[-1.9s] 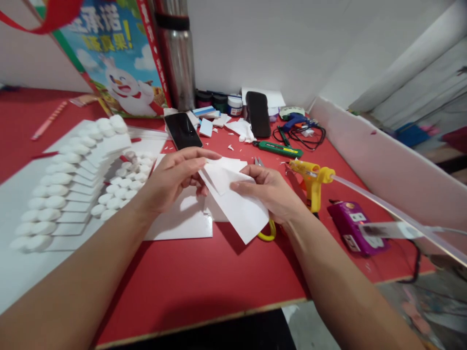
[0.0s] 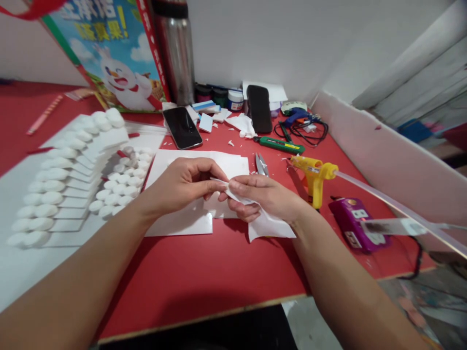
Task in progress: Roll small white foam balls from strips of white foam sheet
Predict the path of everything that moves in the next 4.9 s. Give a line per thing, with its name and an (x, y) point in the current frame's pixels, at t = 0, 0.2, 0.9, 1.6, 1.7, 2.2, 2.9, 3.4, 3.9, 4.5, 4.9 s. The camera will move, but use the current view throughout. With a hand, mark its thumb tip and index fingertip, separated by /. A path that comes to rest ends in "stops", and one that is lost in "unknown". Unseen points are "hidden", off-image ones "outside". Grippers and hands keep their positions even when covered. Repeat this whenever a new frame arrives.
thin white foam sheet piece: (252, 207) (256, 207) (251, 214) (228, 187) (226, 184) (226, 188) (247, 202) (250, 196) (248, 195) (260, 199) (255, 200)
left hand: (229, 185)/(227, 187) (225, 182)/(230, 187) (226, 187)/(221, 200) (229, 178)/(224, 202) (227, 176)/(223, 204) (226, 188)/(219, 202) (229, 188)/(223, 193) (224, 182)/(226, 185) (224, 181)/(223, 184) (231, 190)/(242, 170) (237, 177)/(243, 175)
right hand: (229, 185)/(223, 199) (232, 183)/(230, 197) (228, 188)/(231, 199) (235, 189)/(236, 199) (234, 189)/(235, 199) (230, 191)/(232, 199) (236, 186)/(240, 197) (234, 179)/(241, 188) (232, 176)/(239, 187) (239, 173)/(244, 183) (236, 170)/(239, 181)

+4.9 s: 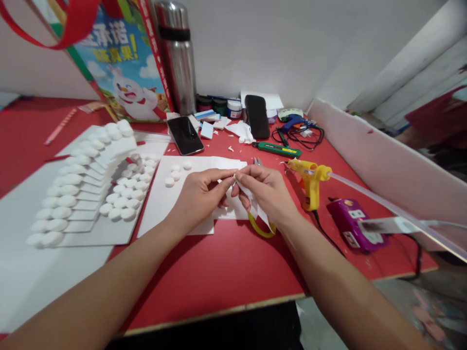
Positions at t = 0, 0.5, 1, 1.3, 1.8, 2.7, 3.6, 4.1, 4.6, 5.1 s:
thin white foam sheet piece: (253, 201) (251, 201) (253, 202) (253, 203) (248, 204) (250, 204) (248, 207) (252, 207) (240, 185) (256, 205)
left hand: (237, 179)/(242, 178) (230, 180)/(236, 185) (228, 179)/(236, 181) (225, 180)/(234, 184) (229, 183)/(234, 189) (232, 179)/(236, 185) (228, 179)/(236, 184) (229, 178)/(235, 179) stops

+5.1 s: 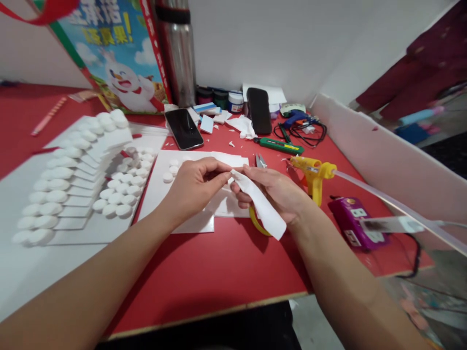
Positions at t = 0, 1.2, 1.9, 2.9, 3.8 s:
thin white foam sheet piece: (258, 202) (250, 204) (253, 205) (254, 199) (240, 174)
right hand: (241, 167)/(233, 176) (230, 175)/(239, 180) (233, 171)/(240, 177) (244, 161)/(231, 178) (234, 170)/(242, 180)

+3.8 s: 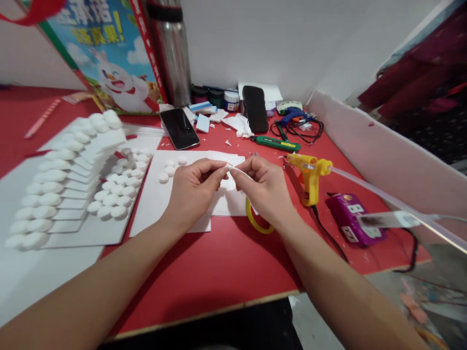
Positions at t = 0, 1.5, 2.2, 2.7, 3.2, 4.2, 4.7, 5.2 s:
thin white foam sheet piece: (236, 172) (235, 171) (236, 176) (245, 192) (241, 177) (233, 167) (232, 172) (231, 165)
left hand: (228, 169)/(231, 169) (231, 171)/(234, 170) (234, 173)/(239, 176) (229, 170)/(235, 170) (230, 172)/(235, 169) (228, 173)/(237, 164) (231, 173)/(241, 172) (229, 169)/(241, 165)
right hand: (229, 169)/(238, 178) (229, 170)/(236, 181) (229, 171)/(234, 180) (244, 154)/(229, 176) (235, 165)/(233, 170) (227, 168)/(238, 176) (229, 173)/(238, 178) (229, 168)/(236, 177)

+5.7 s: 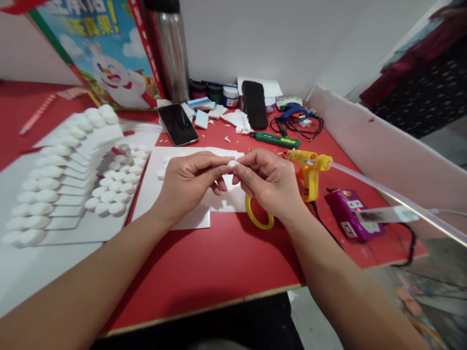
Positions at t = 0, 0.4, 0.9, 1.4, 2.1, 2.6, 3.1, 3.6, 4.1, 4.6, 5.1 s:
thin white foam sheet piece: (233, 165) (235, 164) (243, 171) (244, 176) (230, 162) (233, 166) (230, 167) (243, 176) (234, 164) (235, 163) (230, 164)
right hand: (230, 167)/(237, 173) (230, 162)/(236, 170) (242, 149)/(236, 165) (237, 164)/(235, 168) (228, 166)/(237, 174) (234, 170)/(239, 176) (232, 172)/(234, 177) (238, 158)/(231, 163) (232, 166)/(236, 175) (236, 166)/(237, 174) (231, 166)/(235, 174)

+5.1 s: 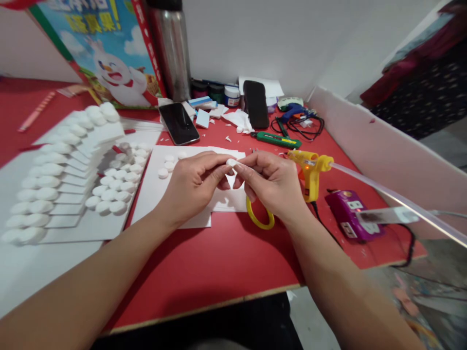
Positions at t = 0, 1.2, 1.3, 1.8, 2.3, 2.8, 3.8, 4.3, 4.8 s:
left hand: (234, 168)/(242, 168) (236, 173)/(233, 172) (236, 173)/(234, 172) (232, 166)/(237, 167) (233, 163)/(235, 163) stops
right hand: (233, 166)/(237, 174) (235, 172)/(235, 180) (234, 171)/(235, 179) (239, 159)/(236, 174) (236, 162)/(235, 176) (235, 165)/(230, 178) (238, 160)/(238, 170) (232, 166)/(227, 166) (233, 163)/(239, 174)

